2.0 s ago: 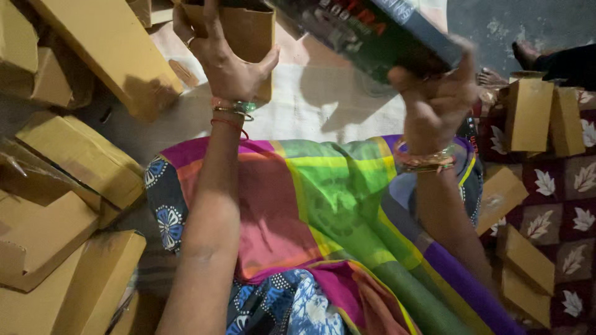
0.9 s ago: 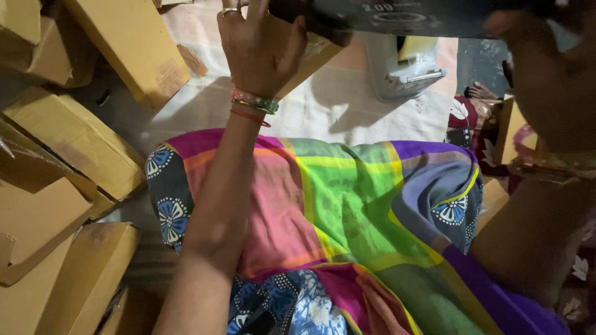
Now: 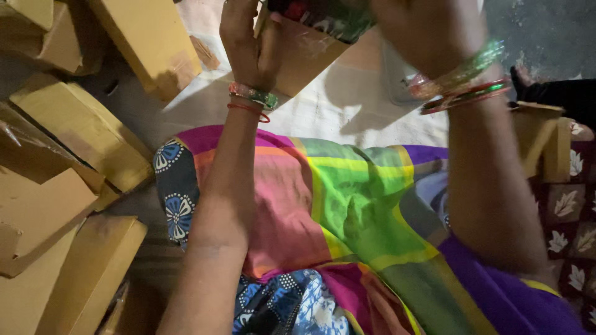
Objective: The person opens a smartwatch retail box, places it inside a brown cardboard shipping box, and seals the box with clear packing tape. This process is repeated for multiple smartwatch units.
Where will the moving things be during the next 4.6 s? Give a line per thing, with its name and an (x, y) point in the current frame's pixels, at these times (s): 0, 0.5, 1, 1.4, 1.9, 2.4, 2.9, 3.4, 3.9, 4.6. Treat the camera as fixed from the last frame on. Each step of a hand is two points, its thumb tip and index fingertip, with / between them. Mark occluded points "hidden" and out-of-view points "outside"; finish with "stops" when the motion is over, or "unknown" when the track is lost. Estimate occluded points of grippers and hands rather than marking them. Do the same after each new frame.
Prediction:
black smartwatch retail box: (323, 9) (284, 7) (281, 9) hidden hidden hidden hidden hidden hidden hidden
brown cardboard shipping box: (303, 51) (272, 44) (269, 46) (268, 46) (269, 46) (271, 46) (272, 47) (276, 40) (276, 45) (275, 39)
strip of clear packing tape: hidden hidden hidden hidden hidden hidden hidden hidden (433, 60) (424, 86)
left hand: (272, 13)/outside outside/(232, 3) outside/(228, 16) (229, 0)/(231, 13) (251, 9)/(241, 20) (243, 4)/(234, 17) (250, 3)/(240, 15) (259, 5)/outside (256, 9)/(253, 3) outside/(255, 1)

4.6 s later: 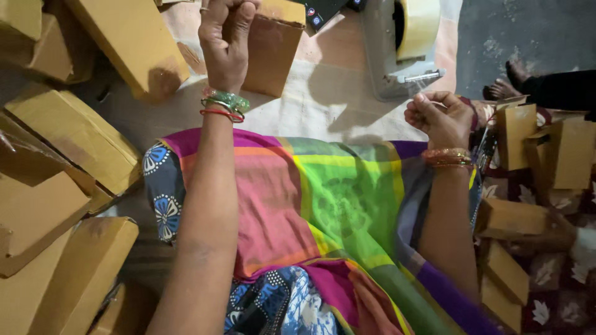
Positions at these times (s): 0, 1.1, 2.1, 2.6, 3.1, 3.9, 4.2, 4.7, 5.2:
brown cardboard shipping box: (268, 45) (263, 53) (255, 56) (262, 49) (302, 46) (299, 79) (296, 73) (293, 80) (289, 80)
strip of clear packing tape: (417, 90) (271, 17) hidden hidden (335, 40) (335, 79) hidden hidden hidden
left hand: (249, 7)/(249, 9) (270, 25)/(261, 6) (247, 3)/(248, 16) (256, 13)/outside (245, 52)/(252, 57) (255, 53)/(251, 52) (249, 53)/(257, 84) (241, 62)/(251, 69) (228, 60)/(247, 63)
right hand: (422, 96)/(424, 98) (280, 19)/(283, 13) (265, 32)/(252, 11) (273, 34)/(276, 29) (349, 40)/(354, 33) (337, 98)/(343, 80) (318, 74)/(344, 48) (302, 88)/(326, 54) (328, 91)/(347, 66)

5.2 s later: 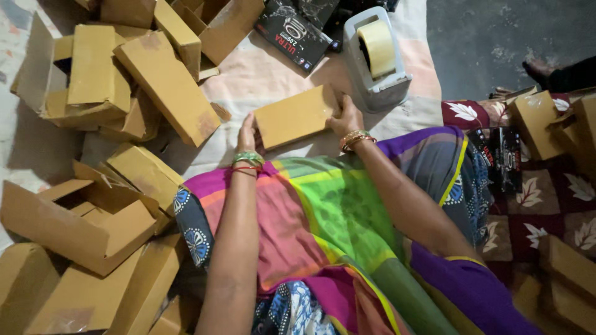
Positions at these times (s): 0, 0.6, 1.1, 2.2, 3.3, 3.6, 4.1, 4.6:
brown cardboard shipping box: (296, 116) (293, 128) (289, 123) (286, 100) (291, 102) (298, 111) (552, 140) hidden
brown cardboard shipping box: (168, 88) (168, 88) (168, 88) (168, 88) (168, 88) (168, 88) (181, 85) (263, 82)
left hand: (250, 111)/(265, 111) (235, 111)/(239, 113) (251, 111)/(247, 136) (223, 94)/(245, 101) (244, 95)/(253, 114) (238, 92)/(252, 107) (200, 99)/(167, 112) (254, 92)/(247, 85)
right hand: (329, 118)/(341, 96) (355, 101)/(330, 91) (255, 159)/(260, 124) (315, 106)/(321, 79) (321, 104)/(335, 87) (327, 106)/(339, 86) (564, 114)/outside (460, 102)/(478, 80)

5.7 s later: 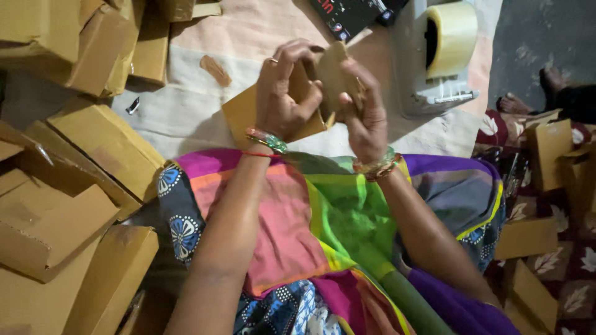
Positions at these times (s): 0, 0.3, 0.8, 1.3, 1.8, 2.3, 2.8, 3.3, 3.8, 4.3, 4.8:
brown cardboard shipping box: (284, 104) (285, 95) (241, 81) (228, 88) stops
black smartwatch retail box: (345, 14) (345, 14) (345, 14) (333, 5) (332, 73) (337, 71) (338, 73) (342, 69) (339, 67) (349, 82) (345, 74)
left hand: (321, 85)/(315, 55) (303, 77)/(299, 38) (236, 25)/(200, 2) (269, 48)/(251, 22) (320, 81)/(320, 67) (319, 78)/(324, 70) (307, 83)/(307, 62) (311, 92)/(312, 63) (303, 91)/(310, 63) (317, 80)/(310, 50) (273, 52)/(294, 59)
right hand: (341, 99)/(349, 71) (329, 119)/(326, 113) (340, 75)/(350, 51) (333, 54)/(372, 1) (341, 120)/(344, 98) (343, 124)/(340, 92) (336, 133)/(334, 95) (335, 124)/(333, 94) (338, 126)/(334, 90) (329, 119)/(336, 78) (356, 86)/(339, 89)

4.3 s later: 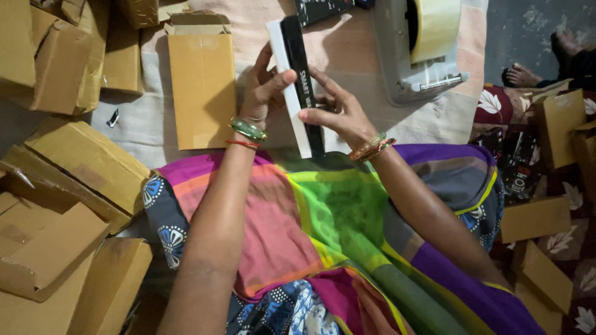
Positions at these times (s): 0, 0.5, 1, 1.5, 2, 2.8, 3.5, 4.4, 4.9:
black smartwatch retail box: (296, 87) (296, 76) (296, 71) (293, 71) (293, 70) (281, 71) (275, 88) (273, 74) (299, 47)
left hand: (288, 75)/(281, 41) (243, 47)/(268, 52) (231, 45)/(250, 46) (226, 47)/(249, 44) (225, 49)/(247, 48) (247, 52)/(255, 38) (212, 48)/(238, 35) (215, 49)/(225, 41) (212, 42)/(168, 24)
right hand: (306, 115)/(311, 69) (333, 77)/(317, 80) (353, 63)/(327, 69) (353, 61)/(323, 67) (351, 66)/(321, 72) (298, 144)/(295, 73) (306, 148)/(292, 78) (297, 126)/(321, 55) (335, 81)/(346, 55)

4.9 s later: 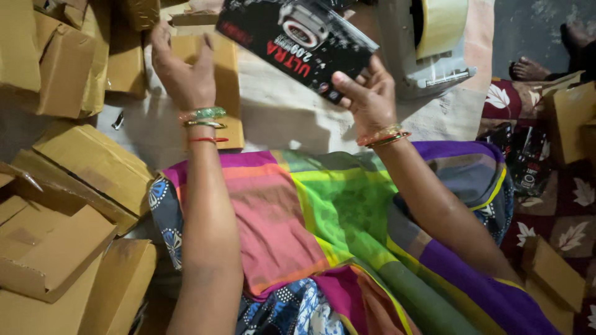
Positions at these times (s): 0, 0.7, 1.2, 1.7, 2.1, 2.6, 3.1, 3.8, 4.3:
brown cardboard shipping box: (207, 90) (247, 41) (240, 53) (253, 38) (253, 52) (250, 58) stops
black smartwatch retail box: (298, 42) (399, 10) (338, 23) (254, 12) (256, 13) hidden hidden hidden hidden
left hand: (211, 40)/(167, 22) (278, 67)/outside (279, 60)/outside (291, 65)/outside (288, 62)/outside (232, 19)/(227, 5) (226, 24)/outside (235, 29)/(223, 4) (233, 24)/(222, 16)
right hand: (335, 76)/(346, 49) (407, 47)/outside (425, 27)/outside (301, 11)/outside (285, 28)/outside (272, 53)/(259, 8) (261, 46)/(262, 9) (260, 46)/(257, 14) (269, 77)/(252, 38)

